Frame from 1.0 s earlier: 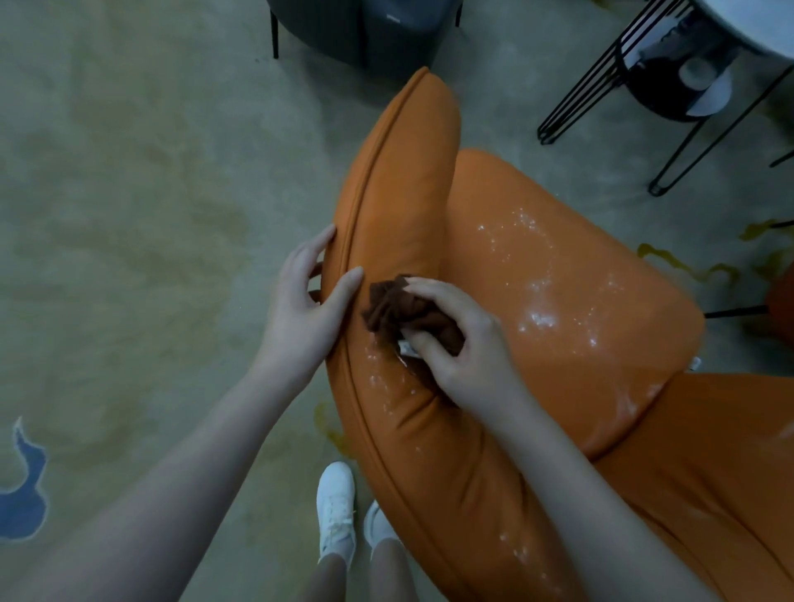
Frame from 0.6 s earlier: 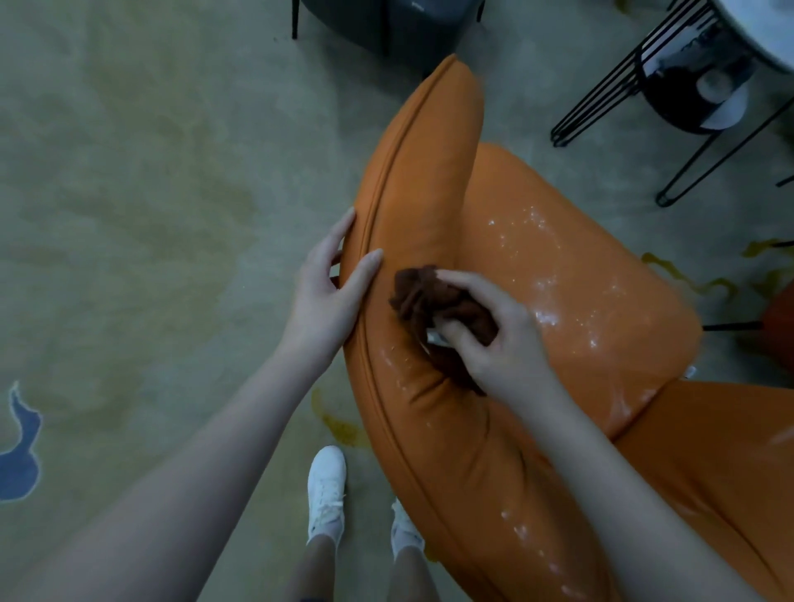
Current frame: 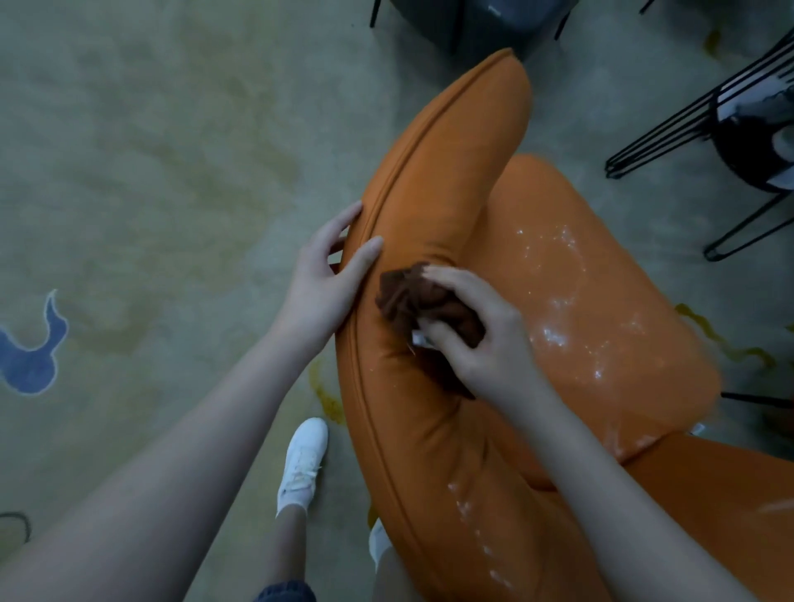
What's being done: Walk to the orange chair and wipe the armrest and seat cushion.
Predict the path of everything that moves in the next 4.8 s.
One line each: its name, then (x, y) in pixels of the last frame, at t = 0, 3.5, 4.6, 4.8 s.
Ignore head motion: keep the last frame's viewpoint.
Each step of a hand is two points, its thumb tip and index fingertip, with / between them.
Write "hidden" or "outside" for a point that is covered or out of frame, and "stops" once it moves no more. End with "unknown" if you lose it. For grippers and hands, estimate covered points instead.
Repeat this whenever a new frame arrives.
brown cleaning cloth: (423, 309) (459, 338) (471, 355) (461, 384)
left hand: (379, 236)/(363, 199) (374, 253)/(345, 203) (412, 246)/(356, 202) (401, 247)/(352, 205)
right hand: (420, 315)/(414, 279) (445, 330)/(438, 319) (457, 350)/(453, 338) (451, 392)/(443, 368)

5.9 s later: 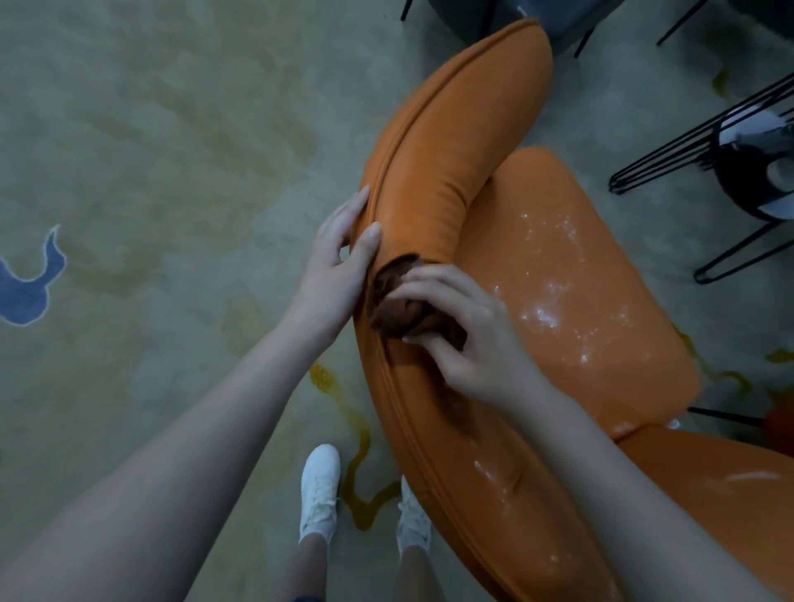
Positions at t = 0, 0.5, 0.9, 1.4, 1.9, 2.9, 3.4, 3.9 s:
brown cleaning cloth: (407, 310) (424, 356) (434, 373) (425, 331) (406, 287) (435, 341) (441, 353) (409, 317)
left hand: (379, 225)/(371, 189) (380, 261)/(365, 227) (388, 301)/(360, 268) (369, 313)/(358, 282) (364, 330)/(360, 291) (364, 330)/(367, 293) (369, 322)/(362, 289) (368, 332)/(367, 296)
right hand: (409, 329)/(393, 296) (431, 372)/(414, 342) (446, 384)/(426, 358) (431, 347)/(416, 316) (407, 292)/(390, 275) (436, 356)/(424, 313) (447, 369)/(429, 337) (414, 323)/(396, 299)

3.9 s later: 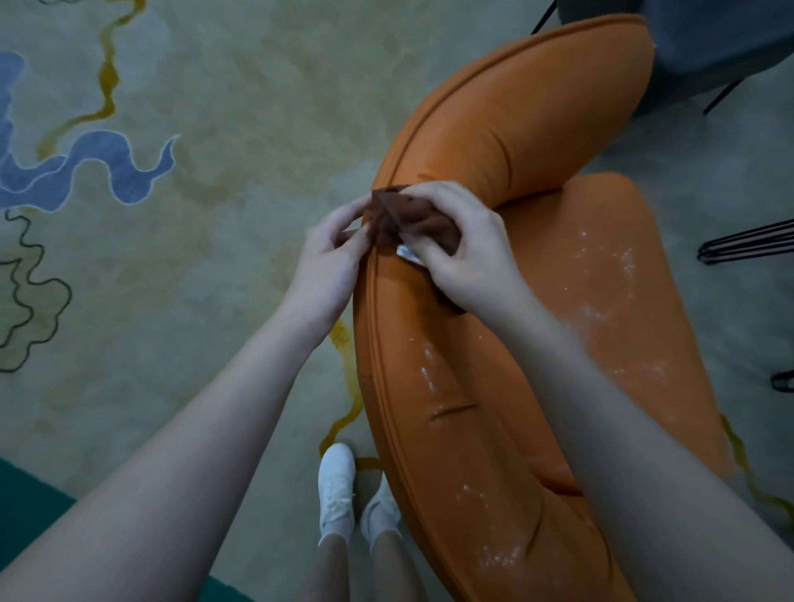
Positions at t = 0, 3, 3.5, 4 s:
brown cleaning cloth: (409, 221) (486, 316) (482, 326) (476, 339)
left hand: (371, 231)/(381, 198) (431, 232)/(371, 181) unknown
right hand: (411, 227)/(402, 200) (472, 311)/(467, 297) unknown

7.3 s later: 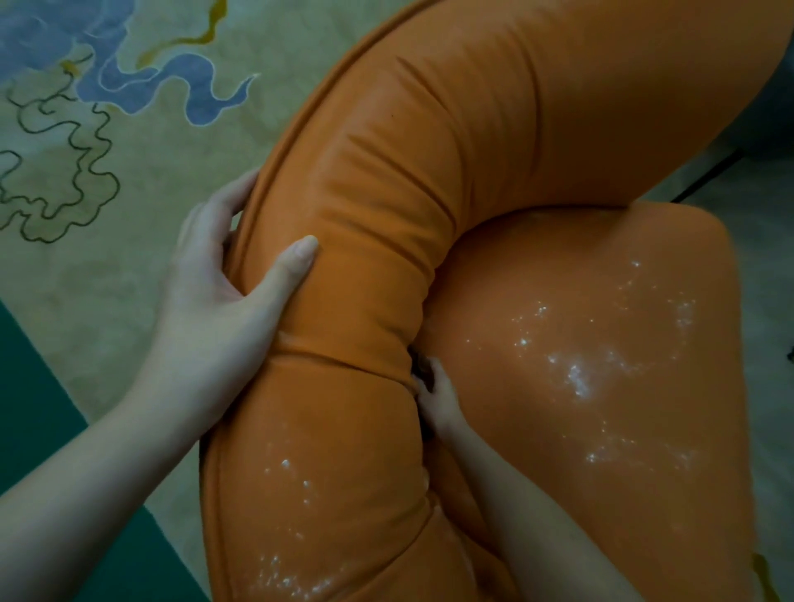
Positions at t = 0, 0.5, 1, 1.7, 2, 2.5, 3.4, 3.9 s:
brown cleaning cloth: (421, 372) (425, 376) (432, 384) (424, 399) (331, 363) (296, 358) (280, 589) outside
right hand: (410, 374)/(417, 359) (408, 367)/(408, 355) (412, 381)/(411, 360) (402, 391)/(400, 367) (312, 377)/(316, 341) (291, 379)/(290, 337) outside/(244, 584) outside

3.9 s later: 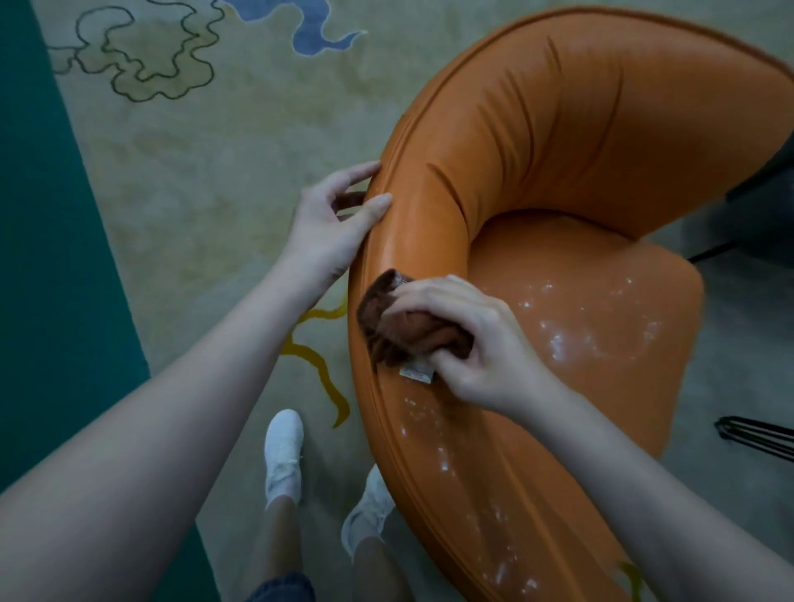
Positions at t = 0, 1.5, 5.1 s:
brown cleaning cloth: (404, 326) (415, 299) (462, 317)
left hand: (393, 197)/(381, 164) (388, 195)/(383, 164) (425, 265)/(374, 179)
right hand: (433, 337)/(392, 304) (419, 310)/(416, 285) (450, 310)/(447, 293)

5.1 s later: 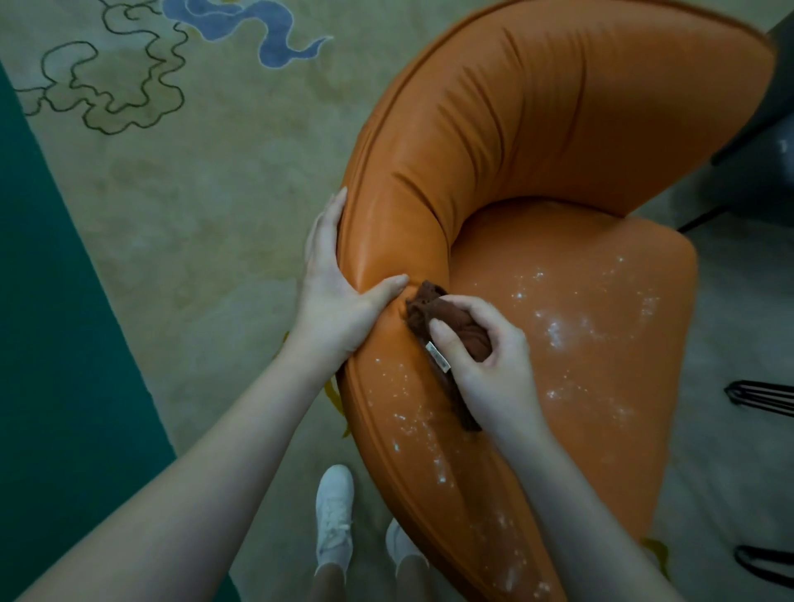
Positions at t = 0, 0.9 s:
brown cleaning cloth: (444, 325) (435, 344)
right hand: (431, 319)/(427, 302) (428, 348)/(418, 329)

